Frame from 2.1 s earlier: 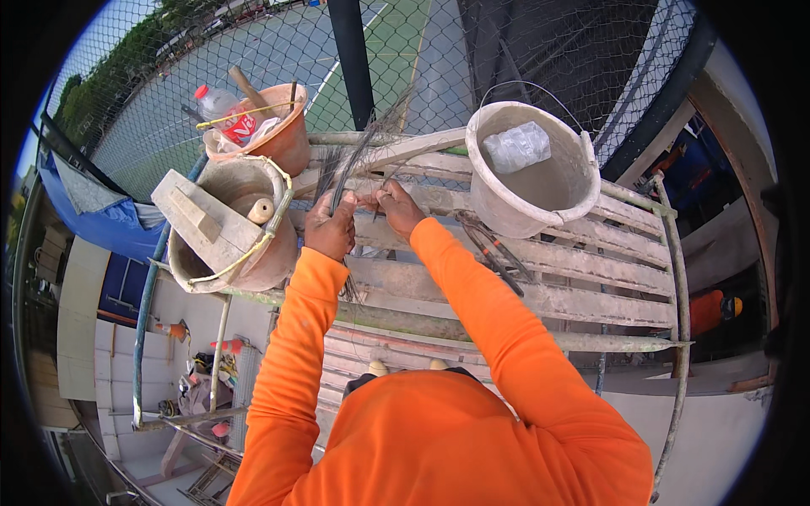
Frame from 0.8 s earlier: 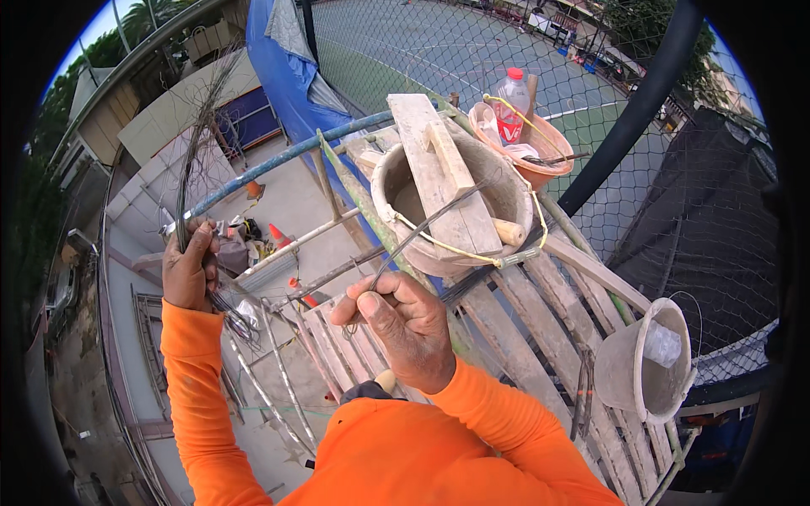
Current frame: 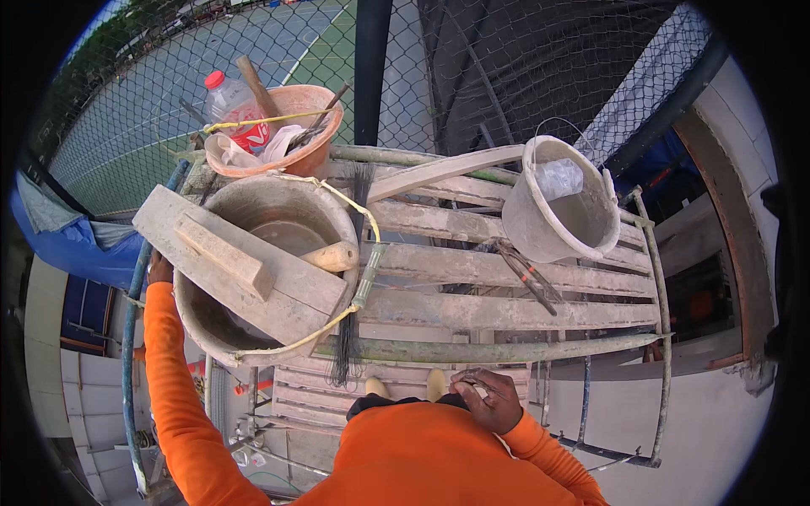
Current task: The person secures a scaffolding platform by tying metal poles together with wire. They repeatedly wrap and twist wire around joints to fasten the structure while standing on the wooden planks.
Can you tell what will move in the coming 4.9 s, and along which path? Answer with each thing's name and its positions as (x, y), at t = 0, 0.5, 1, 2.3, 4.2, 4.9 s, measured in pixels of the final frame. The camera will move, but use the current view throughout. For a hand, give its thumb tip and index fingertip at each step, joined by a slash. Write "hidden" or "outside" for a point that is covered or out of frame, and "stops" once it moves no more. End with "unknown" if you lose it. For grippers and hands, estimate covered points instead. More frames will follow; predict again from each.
single folded piece of tie wire: (472, 385) (503, 399) hidden (485, 341) hidden (465, 240)
left hand: (179, 265)/(171, 242) (253, 353)/(230, 338) (419, 378)/(418, 357) (423, 362)/(422, 343) (405, 225)/(407, 215) (427, 204)/(422, 187)
right hand: (461, 388)/(458, 383) (518, 413)/(515, 412) (460, 376)/(458, 373) (487, 354)/(484, 352) (547, 308)/(547, 303) (467, 248)/(465, 245)

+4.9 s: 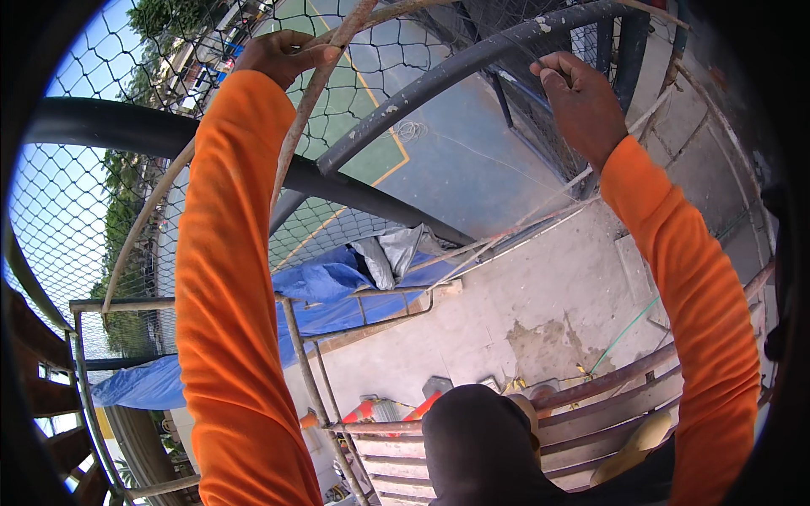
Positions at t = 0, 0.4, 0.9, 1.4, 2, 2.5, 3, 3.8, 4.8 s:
single folded piece of tie wire: (521, 53) (489, 82) (351, 38) (349, 43) (344, 62) (342, 38) stops
left hand: (333, 57)/(308, 47) (335, 57)/(305, 55) (322, 27)/(328, 28) (331, 45)/(323, 36) (358, 83)/(336, 37) (325, 14)/(335, 34) (293, 21)/(328, 30) (295, 31)/(319, 26) unknown
right hand: (546, 70)/(535, 69) (511, 120)/(501, 123) (374, 60)/(356, 61) (364, 53)/(350, 60) (336, 42)/(348, 57) (360, 41)/(364, 40) (353, 44)/(347, 54) (364, 48)/(364, 72) unknown

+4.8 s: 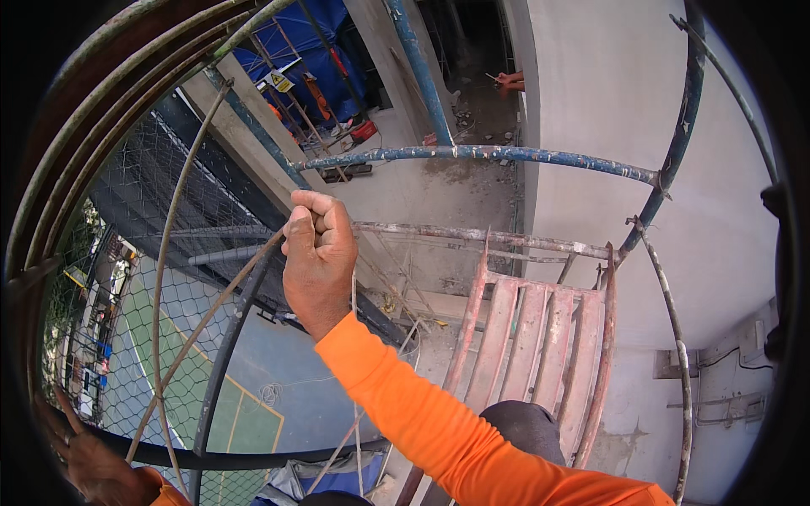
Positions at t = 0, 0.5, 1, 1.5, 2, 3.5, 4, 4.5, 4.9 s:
pincers with black and orange handles: hidden hidden hidden hidden hidden (205, 395) (207, 393) (200, 402) (194, 407)
right hand: (299, 210)/(297, 197) (335, 179)/(328, 167) unknown

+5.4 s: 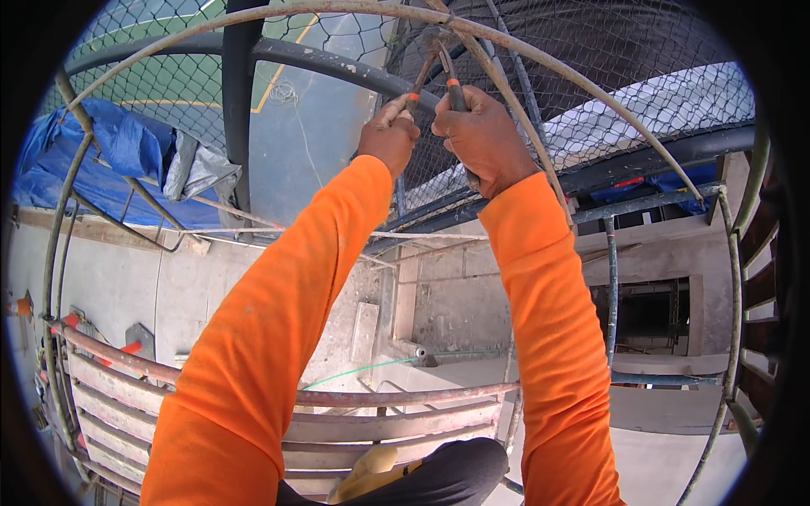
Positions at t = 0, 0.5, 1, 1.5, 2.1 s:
pincers with black and orange handles: (434, 91) (441, 83) (473, 87) (498, 86) (449, 97)
left hand: (408, 114)/(412, 99) (420, 106)/(423, 97) (482, 101)/(460, 102) (498, 112)/(480, 103) (467, 86)/(467, 103)
right hand: (437, 120)/(440, 116) (445, 95)/(447, 96) (470, 165)/(517, 107) (518, 126)/(533, 95) (446, 133)/(412, 125)

